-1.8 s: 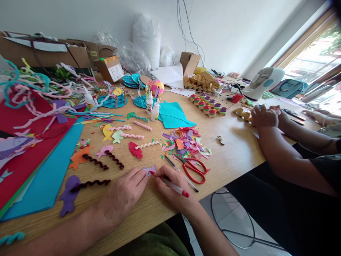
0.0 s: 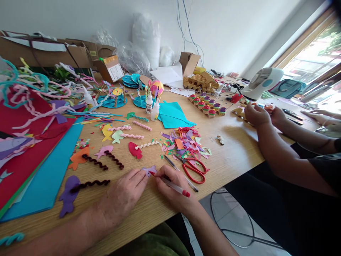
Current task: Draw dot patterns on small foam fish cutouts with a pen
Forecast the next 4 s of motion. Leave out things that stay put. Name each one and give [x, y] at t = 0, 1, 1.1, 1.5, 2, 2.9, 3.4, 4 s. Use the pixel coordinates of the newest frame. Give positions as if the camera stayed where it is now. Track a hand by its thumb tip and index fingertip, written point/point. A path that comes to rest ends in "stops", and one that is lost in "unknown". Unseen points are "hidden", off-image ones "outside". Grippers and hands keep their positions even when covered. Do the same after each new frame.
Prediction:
red pen: [172, 185] [171, 184] [171, 184] [171, 185] [173, 184] [175, 171] [168, 168] [168, 168]
dotted lavender foam fish: [149, 171] [149, 171] [149, 171] [149, 171] [149, 171] [144, 174] stops
left hand: [139, 182]/[149, 176] [138, 181]/[148, 176] [138, 182]/[148, 175] [139, 182]/[149, 176] [139, 182]/[149, 176] [135, 176]/[142, 172] [133, 178]/[136, 177] [133, 175]/[136, 178]
right hand: [159, 180]/[157, 182] [159, 180]/[157, 182] [159, 179]/[157, 182] [159, 179]/[157, 182] [160, 178]/[158, 181] [174, 173]/[165, 167] [169, 171]/[167, 170] [157, 171]/[153, 168]

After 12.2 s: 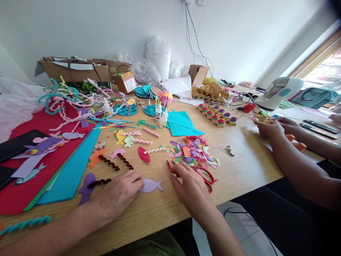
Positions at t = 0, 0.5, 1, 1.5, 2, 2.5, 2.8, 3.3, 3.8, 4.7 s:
red pen: [173, 171] [174, 174] [190, 185] [175, 179] [159, 169] [163, 171] [164, 169] [164, 167] [172, 169] [168, 173]
plain lavender foam fish: [150, 186] [151, 183] [148, 182] [151, 180] [151, 180] [150, 178] [149, 176] [144, 181] [116, 172] [73, 159]
left hand: [139, 187]/[142, 192] [140, 187]/[144, 187] [137, 180]/[141, 185] [139, 188]/[144, 185] [140, 185]/[145, 184] [140, 182]/[151, 170] [145, 179]/[148, 179] [137, 179]/[142, 183] unknown
right hand: [172, 174]/[170, 177] [179, 180]/[174, 177] [186, 178]/[182, 176] [175, 176]/[174, 165] [162, 180]/[160, 180] [163, 178]/[163, 180] [160, 177]/[163, 179] [153, 176]/[158, 174] [162, 175]/[168, 178] [162, 178]/[166, 183]

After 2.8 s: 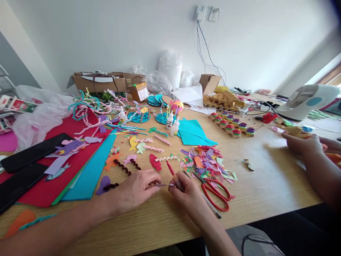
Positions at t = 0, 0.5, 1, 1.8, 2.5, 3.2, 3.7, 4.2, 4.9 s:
red pen: [175, 178] [176, 177] [183, 180] [178, 184] [177, 184] [178, 184] [182, 177] [179, 177] [189, 186]
plain lavender foam fish: [160, 185] [156, 189] [129, 177] [93, 161] stops
dark purple foam fish: [71, 146] [71, 146] [71, 146] [71, 146] [74, 144] [72, 135] [152, 175] [162, 191] [166, 187]
left hand: [157, 187]/[160, 188] [149, 186]/[153, 190] unknown
right hand: [171, 187]/[175, 189] [165, 185]/[171, 184] [174, 184]/[180, 189] [173, 188]/[178, 193] [173, 188]/[176, 194] [173, 187]/[177, 193] [168, 182]/[171, 182] [176, 187]/[174, 185] [189, 188]/[186, 188]

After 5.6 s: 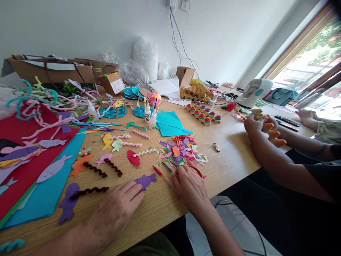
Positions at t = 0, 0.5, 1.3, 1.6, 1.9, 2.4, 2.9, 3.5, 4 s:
black pen: [176, 176] [175, 192] [167, 199] [164, 202] [163, 202] [163, 202] [162, 201] [163, 201] [169, 195]
left hand: [130, 199]/[144, 197] [130, 197]/[142, 193] [133, 197]/[143, 191] stops
right hand: [176, 174]/[176, 177] [171, 177]/[165, 177] [157, 189]/[154, 189] [153, 191]/[148, 192] [152, 193]/[146, 193] [151, 192]/[146, 193] [151, 192]/[145, 193] [153, 190]/[147, 191] [158, 188]/[153, 189]

